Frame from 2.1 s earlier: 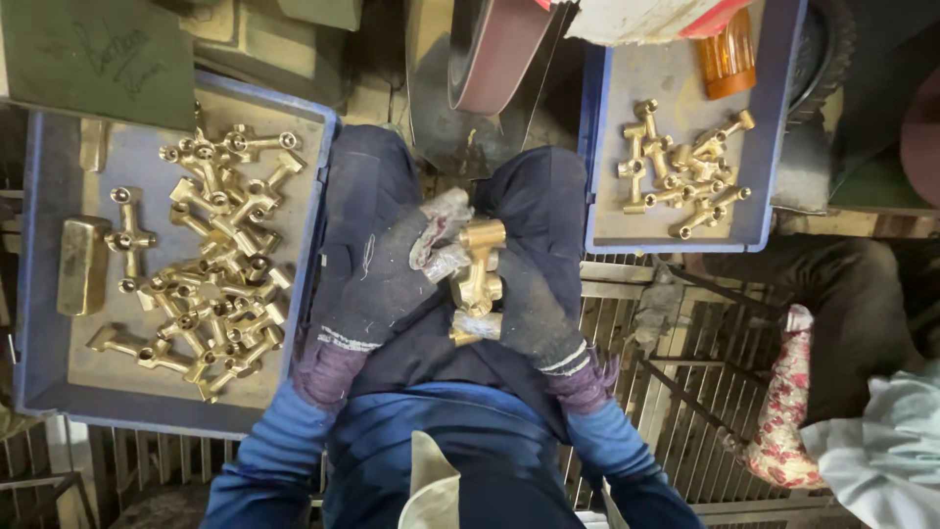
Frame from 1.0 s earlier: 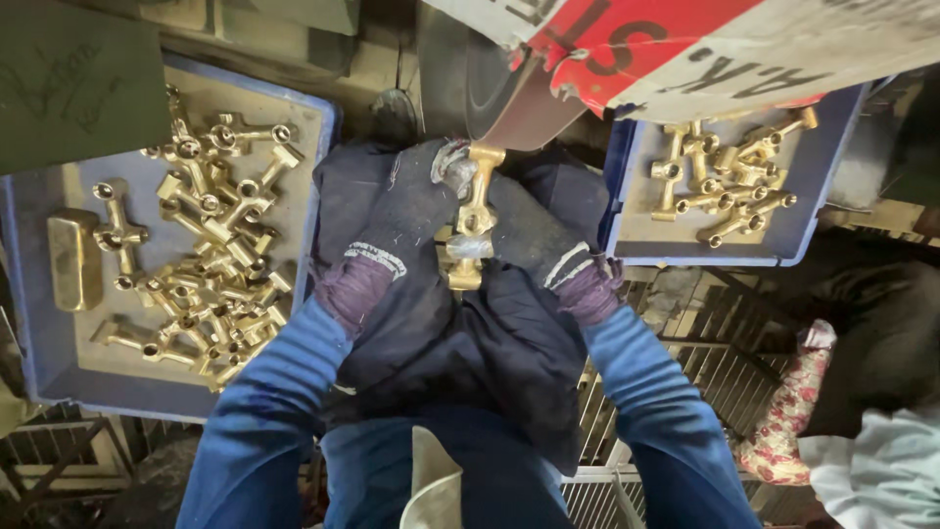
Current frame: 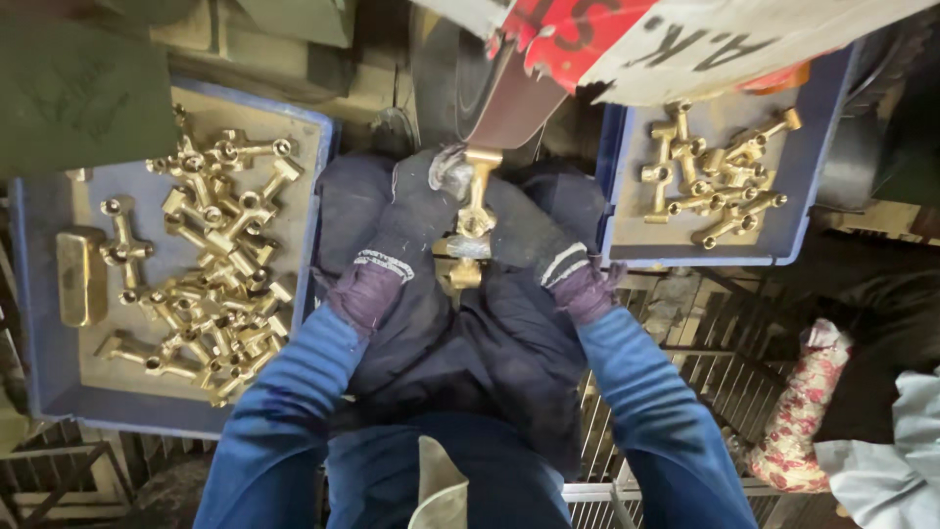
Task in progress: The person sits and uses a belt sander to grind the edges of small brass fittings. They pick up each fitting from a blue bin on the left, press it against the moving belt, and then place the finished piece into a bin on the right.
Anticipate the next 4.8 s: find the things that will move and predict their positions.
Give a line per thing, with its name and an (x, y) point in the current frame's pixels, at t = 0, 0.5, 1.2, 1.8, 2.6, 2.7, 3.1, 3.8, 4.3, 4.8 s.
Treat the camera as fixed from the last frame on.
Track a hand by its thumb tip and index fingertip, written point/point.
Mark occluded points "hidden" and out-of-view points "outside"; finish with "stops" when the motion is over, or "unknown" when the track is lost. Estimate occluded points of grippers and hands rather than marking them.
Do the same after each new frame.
brass cross-shaped fitting: (474, 220) (476, 207) (514, 271) (484, 289) (468, 213) (469, 213) (475, 204) (469, 219) (471, 214) (472, 192)
left hand: (481, 162)/(473, 149) (467, 138)/(463, 147) (489, 382)/(504, 355) (471, 259)/(477, 210) (466, 159)/(464, 139) (466, 159)/(464, 140) (477, 157)/(466, 135) (467, 168)/(462, 152) (460, 153)/(459, 156) (463, 130)/(463, 141)
right hand: (453, 245)/(450, 192) (468, 194)/(453, 163) (496, 291)/(515, 239) (457, 312)/(468, 253) (440, 238)/(443, 170) (443, 224)/(443, 160) (440, 236)/(445, 170) (451, 238)/(439, 180) (465, 211)/(447, 184) (469, 201)/(465, 154)

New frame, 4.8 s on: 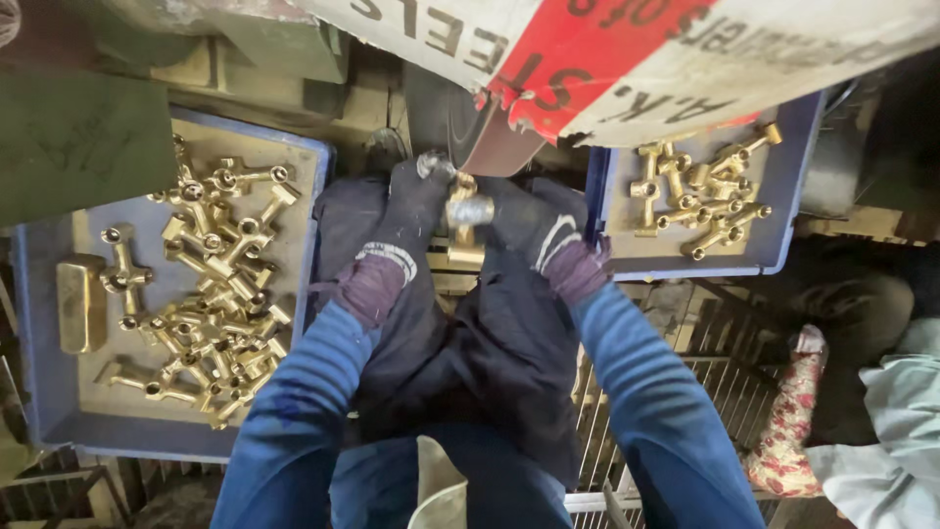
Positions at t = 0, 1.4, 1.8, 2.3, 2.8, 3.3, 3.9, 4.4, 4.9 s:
brass cross-shaped fitting: (466, 213) (485, 256) (605, 305) (478, 312) (469, 232) (465, 240) (468, 214) (467, 230) (526, 276)
left hand: (455, 155)/(456, 165) (463, 197)/(459, 185) (454, 285)/(452, 238) (463, 290)/(474, 254) (471, 185)/(462, 160) (462, 188)/(460, 182) (456, 158)/(460, 167) (474, 175)/(462, 153) (444, 298)/(441, 257)
right hand: (462, 221)/(458, 176) (490, 242)/(466, 233) (539, 324)/(577, 269) (468, 317)/(455, 281) (445, 258)/(444, 197) (459, 244)/(445, 206) (474, 214)/(467, 179) (442, 230)/(437, 184) (490, 274)/(535, 234)

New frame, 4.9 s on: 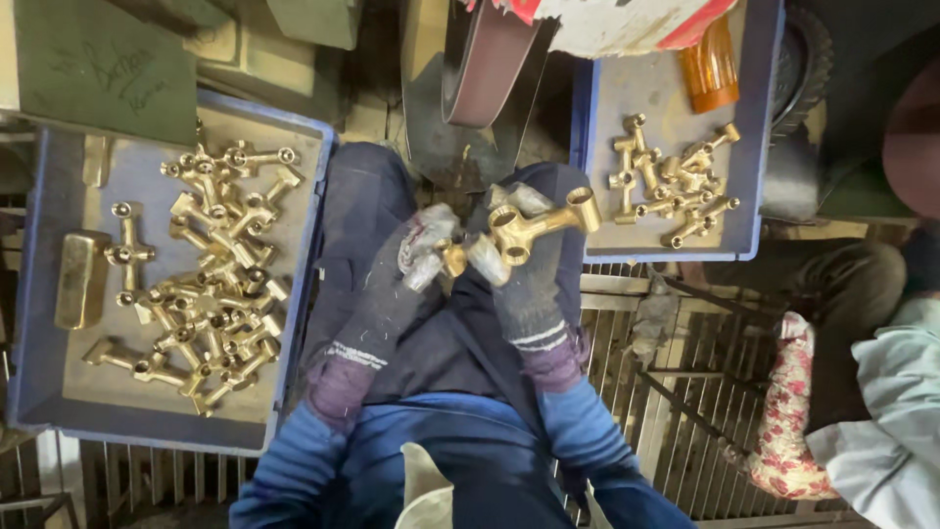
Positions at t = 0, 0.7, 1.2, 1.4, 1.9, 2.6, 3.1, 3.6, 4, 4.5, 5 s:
brass cross-shaped fitting: (514, 234) (533, 137) (519, 150) (537, 149) (517, 169) (538, 200) (529, 147) (527, 155) (517, 166) (502, 320) (522, 237)
left hand: (437, 255)/(436, 219) (497, 181)/(491, 169) (498, 162)/(497, 154) (493, 165)/(488, 153) (473, 159)/(479, 143) (472, 232)/(468, 184) (496, 165)/(493, 156) (486, 164)/(483, 154) (487, 153)/(479, 149) (449, 274)/(457, 227) (466, 247)/(446, 179)
right hand: (481, 234)/(522, 193) (540, 155)/(562, 120) (532, 147)/(546, 110) (519, 162)/(535, 128) (489, 183)/(514, 159) (560, 196)/(553, 168) (559, 167)/(579, 133) (520, 170)/(535, 153) (490, 192)/(504, 171) (509, 269)/(517, 220) (513, 246)/(528, 201)

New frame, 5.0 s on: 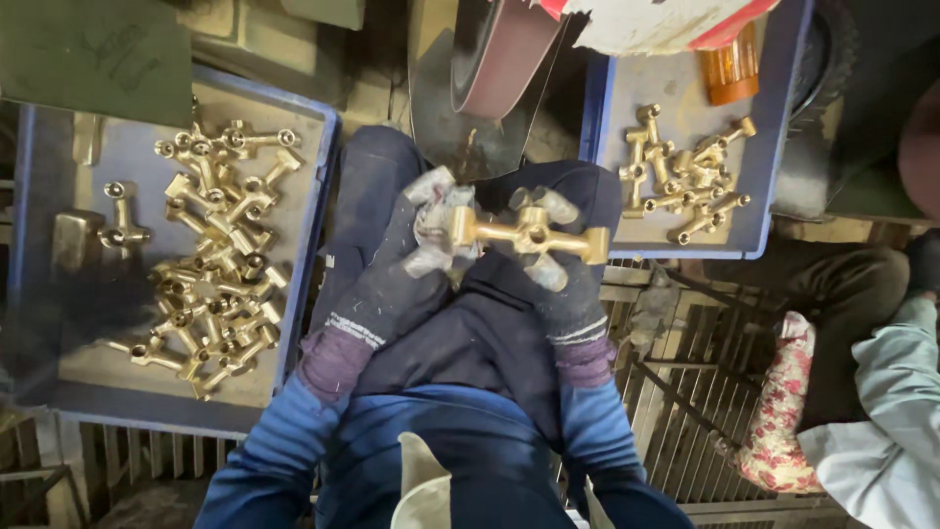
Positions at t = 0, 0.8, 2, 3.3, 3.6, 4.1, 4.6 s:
brass cross-shaped fitting: (530, 234) (535, 144) (537, 225) (542, 143) (533, 161) (307, 266) hidden
left hand: (472, 242)/(453, 170) (507, 158)/(504, 144) (466, 230)/(470, 183) (496, 157)/(491, 150) (489, 152)/(488, 136) (253, 218)/(276, 202) (380, 270)/(381, 239)
right hand: (521, 243)/(538, 196) (543, 147)/(561, 103) (529, 233)/(546, 200) (535, 164)/(554, 130) (517, 172)/(533, 144) (436, 299)/(428, 247) (486, 426)/(440, 268)

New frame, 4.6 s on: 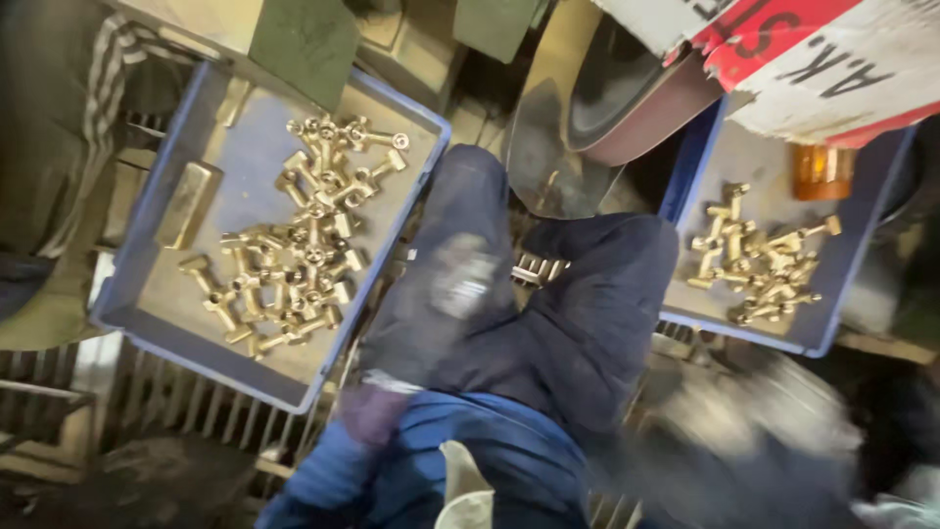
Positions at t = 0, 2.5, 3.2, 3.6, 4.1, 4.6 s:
brass cross-shaped fitting: hidden (771, 225) (725, 303) (557, 323) (566, 243) (554, 227)
right hand: (597, 437)/(570, 285) (728, 216)/(748, 195) (715, 329)/(720, 297) (528, 342)/(564, 289) (536, 261)/(544, 205) (514, 233)/(528, 171)

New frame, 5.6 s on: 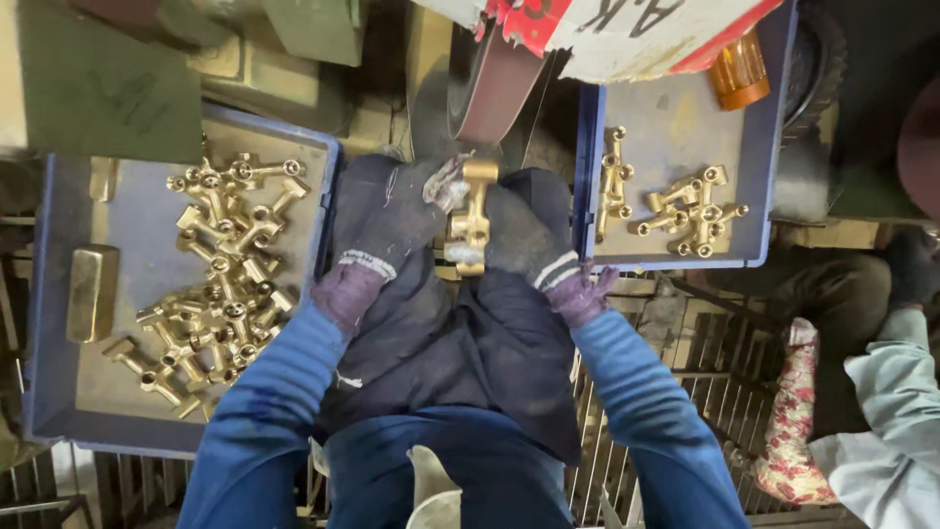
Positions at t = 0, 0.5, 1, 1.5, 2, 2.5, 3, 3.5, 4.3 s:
brass cross-shaped fitting: (472, 223) (462, 224) (462, 220) (467, 203) (465, 218) (465, 205) (538, 331) (479, 318) (472, 220)
left hand: (472, 178)/(465, 146) (465, 171)/(464, 156) (455, 168)/(457, 167) (459, 141)/(453, 148) (467, 157)/(459, 148) (460, 148)/(455, 154) (435, 248)/(430, 217) (460, 295)/(457, 245) (469, 184)/(462, 162)
right hand: (444, 249)/(440, 196) (442, 236)/(431, 186) (450, 213)/(434, 183) (456, 186)/(447, 158) (434, 222)/(428, 177) (442, 211)/(434, 176) (554, 355)/(492, 282) (491, 349)/(475, 291) (462, 234)/(466, 183)

